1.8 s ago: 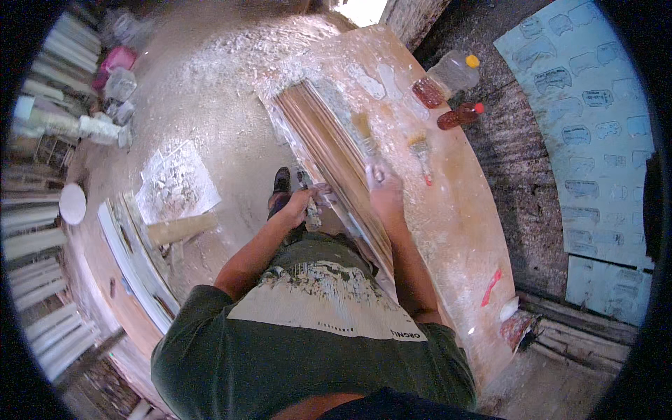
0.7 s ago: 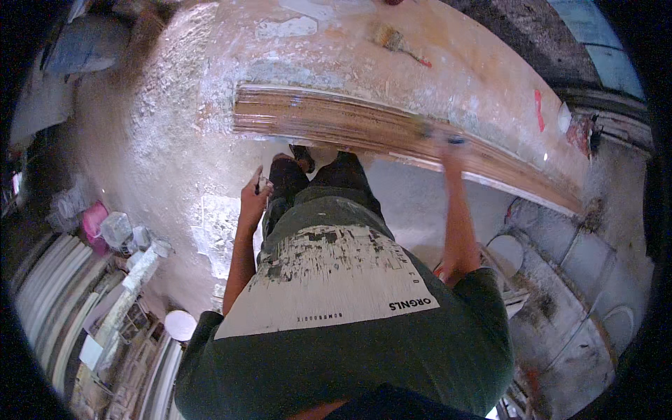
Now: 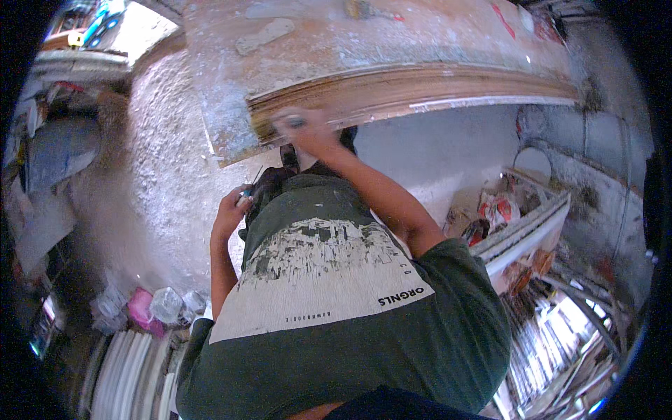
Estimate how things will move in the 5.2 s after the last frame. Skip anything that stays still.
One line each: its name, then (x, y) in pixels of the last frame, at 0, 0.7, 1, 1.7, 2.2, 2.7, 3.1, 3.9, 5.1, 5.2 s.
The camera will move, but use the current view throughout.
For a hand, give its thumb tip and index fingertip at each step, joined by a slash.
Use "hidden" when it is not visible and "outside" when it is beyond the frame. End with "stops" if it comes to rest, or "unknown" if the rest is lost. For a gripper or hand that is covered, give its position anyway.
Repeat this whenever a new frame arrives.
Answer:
paintbrush with blue handle: (281, 124) (266, 148) (403, 105) (443, 139) (430, 154) (312, 96) (344, 87) (475, 96) (479, 102) (487, 100)
plaster-stained metal scraper: (248, 191) (201, 150) (201, 145) (256, 144) (281, 138) (211, 116) (208, 159) (324, 86) (447, 61) (447, 60)
left hand: (250, 201)/(250, 189) (203, 162)/(202, 154) (201, 161)/(200, 153) (259, 148)/(259, 136) (283, 141)/(282, 132) (213, 133)/(212, 129) (211, 173)/(209, 168) (318, 99)/(315, 95) (446, 68)/(442, 66) (446, 66)/(442, 64)
right hand: (277, 122)/(278, 116) (277, 149)/(272, 140) (398, 104)/(404, 105) (444, 142)/(448, 144) (437, 160)/(440, 157) (308, 90)/(319, 90) (338, 83)/(347, 78) (469, 95)/(474, 92) (477, 103)/(476, 98) (484, 101)/(484, 96)

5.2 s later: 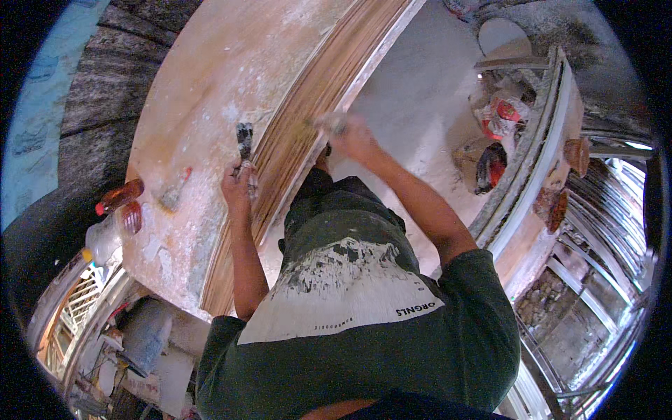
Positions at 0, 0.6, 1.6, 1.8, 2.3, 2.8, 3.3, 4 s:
paintbrush with blue handle: (328, 125) (364, 86) (411, 2) outside outside outside outside outside
plaster-stained metal scraper: (246, 152) (289, 86) outside outside outside outside outside outside
left hand: (249, 165)/(247, 162) (290, 100)/(286, 96) outside outside outside outside outside outside
right hand: (324, 133)/(320, 125) (370, 87)/(366, 77) (412, 1)/outside outside outside outside outside outside

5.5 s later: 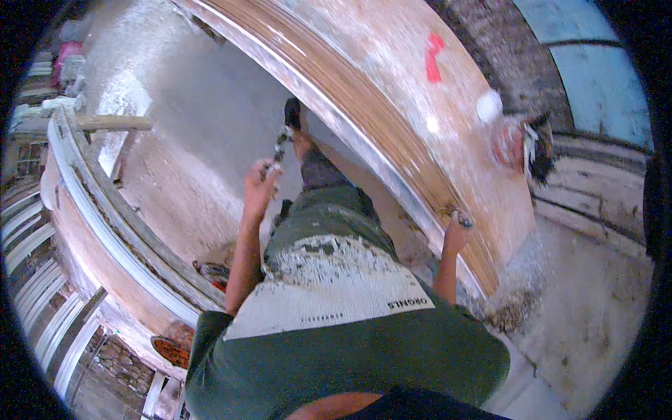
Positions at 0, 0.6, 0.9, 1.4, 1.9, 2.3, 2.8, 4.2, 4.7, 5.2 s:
paintbrush with blue handle: (458, 216) outside (300, 45) outside outside outside outside outside outside (276, 65)
plaster-stained metal scraper: (278, 153) (189, 51) (176, 46) (123, 27) (114, 34) (121, 17) (129, 6) (117, 17) (119, 14) outside
left hand: (275, 168)/(272, 162) (186, 64)/(187, 64) (174, 53)/(176, 53) (120, 33)/(122, 34) (111, 37)/(114, 39) (116, 23)/(119, 24) (125, 10)/(127, 11) (115, 21)/(117, 22) (116, 19)/(118, 20) outside
right hand: (449, 205)/(453, 204) outside (292, 40)/(296, 41) outside outside outside outside outside outside (274, 60)/(280, 66)

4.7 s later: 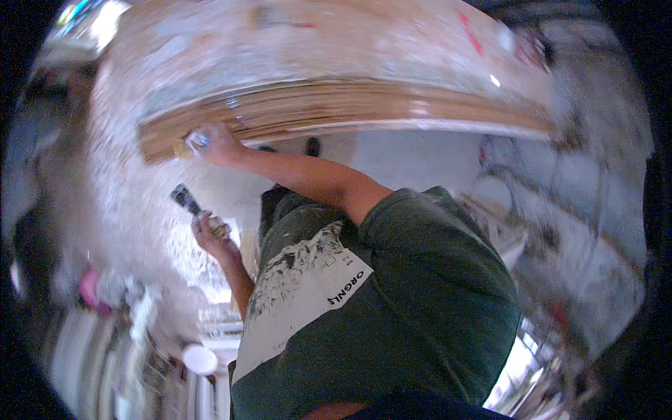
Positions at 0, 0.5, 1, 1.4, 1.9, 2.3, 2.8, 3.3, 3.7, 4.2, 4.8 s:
paintbrush with blue handle: (193, 142) (447, 134) (500, 131) (470, 123) (519, 136) (531, 136) (544, 142) (537, 139) (542, 134) (489, 105) (517, 124)
plaster-stained metal scraper: (195, 208) (275, 131) (379, 144) (465, 117) (513, 122) (521, 115) (535, 118) (537, 124) (526, 134) (502, 152) (461, 177)
left hand: (203, 214)/(205, 212) (277, 144)/(277, 141) (380, 153)/(378, 152) (463, 126)/(459, 125) (513, 128)/(510, 125) (521, 122)/(519, 119) (535, 123)/(533, 122) (538, 131)/(535, 130) (528, 142)/(524, 139) (504, 161)/(500, 159) (465, 182)/(460, 181)
right hand: (195, 144)/(199, 137) (445, 133)/(448, 132) (495, 131)/(499, 128) (471, 126)/(469, 126) (519, 136)/(519, 134) (532, 137)/(532, 136) (542, 140)/(545, 140) (537, 139)/(536, 135) (540, 136)/(541, 134) (490, 109)/(485, 105) (513, 123)/(511, 120)

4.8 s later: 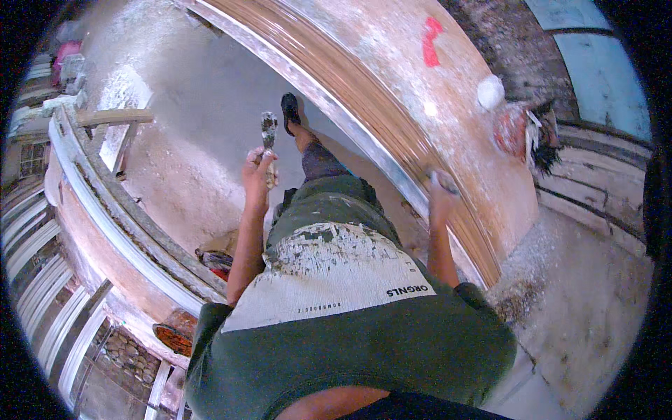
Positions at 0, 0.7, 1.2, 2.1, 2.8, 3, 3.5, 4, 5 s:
paintbrush with blue handle: (440, 178) (302, 35) outside outside (350, 69) (387, 101) (414, 126) (431, 150) (467, 210)
plaster-stained metal scraper: (269, 142) (183, 50) (164, 16) (133, 38) (232, 78) (254, 125) (277, 178) (294, 180) (324, 166)
left hand: (270, 153)/(268, 150) (184, 58)/(185, 59) (160, 24)/(161, 26) (133, 43)/(135, 44) (231, 90)/(230, 87) (255, 135)/(255, 131) (280, 187)/(279, 183) (294, 190)/(293, 185) (323, 176)/(322, 170)
right hand: (433, 171)/(434, 168) (295, 34)/(296, 34) outside outside (346, 70)/(350, 66) (389, 105)/(391, 102) (411, 124)/(413, 124) (423, 153)/(426, 146) (465, 205)/(467, 208)

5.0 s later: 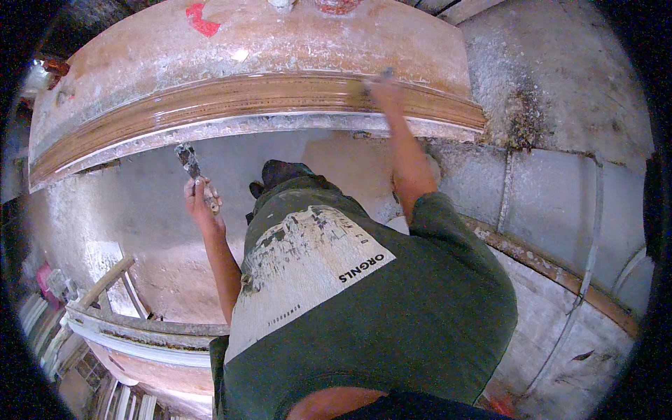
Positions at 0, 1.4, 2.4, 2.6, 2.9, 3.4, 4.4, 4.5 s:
paintbrush with blue handle: (376, 84) (472, 111) (442, 108) (483, 119) (461, 114) (286, 77) (52, 136) (45, 148)
plaster-stained metal scraper: (195, 173) (265, 112) (372, 74) (372, 84) (344, 109) (246, 119) (80, 186) (72, 193)
left hand: (200, 181)/(199, 177) (269, 120)/(268, 120) (375, 82)/(373, 87) (374, 94)/(364, 93) (352, 119)/(344, 117) (255, 129)/(252, 127) (81, 189)/(84, 188) (72, 195)/(75, 194)
right hand: (366, 82)/(377, 83) (468, 113)/(470, 115) (446, 108)/(448, 109) (478, 117)/(483, 115) (452, 117)/(454, 109) (275, 79)/(279, 77) (48, 142)/(52, 139) (42, 153)/(46, 144)

